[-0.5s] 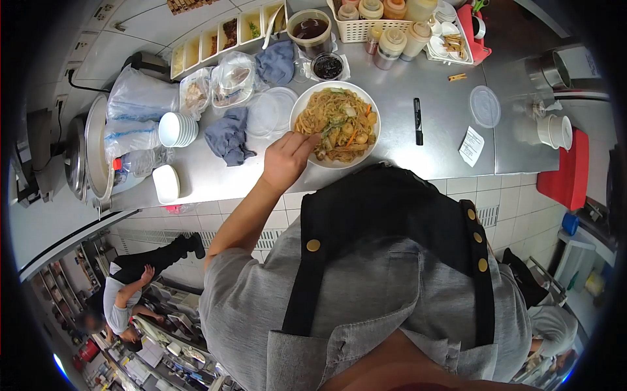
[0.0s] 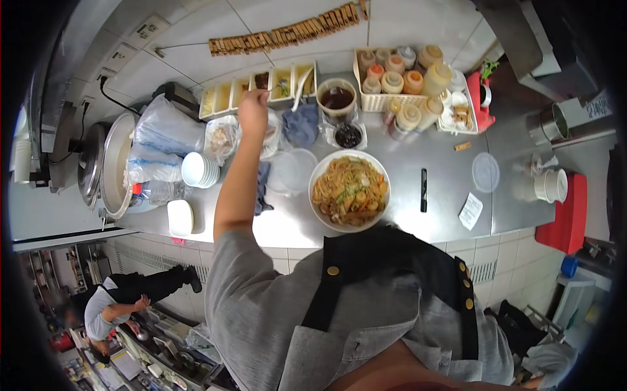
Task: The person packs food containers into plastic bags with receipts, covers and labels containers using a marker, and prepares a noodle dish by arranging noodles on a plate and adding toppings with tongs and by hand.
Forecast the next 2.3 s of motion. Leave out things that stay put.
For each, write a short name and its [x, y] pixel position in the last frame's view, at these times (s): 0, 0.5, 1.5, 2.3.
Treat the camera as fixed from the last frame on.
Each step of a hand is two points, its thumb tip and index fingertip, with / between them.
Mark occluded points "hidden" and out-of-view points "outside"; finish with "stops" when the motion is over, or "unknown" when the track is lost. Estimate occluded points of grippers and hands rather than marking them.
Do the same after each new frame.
pinch of chopped green onion: hidden [276, 87] [348, 191] [348, 191]
left hand: [267, 96]/[266, 95] [272, 95]/[274, 94] [293, 150]/[297, 147] [268, 112]/[267, 110]

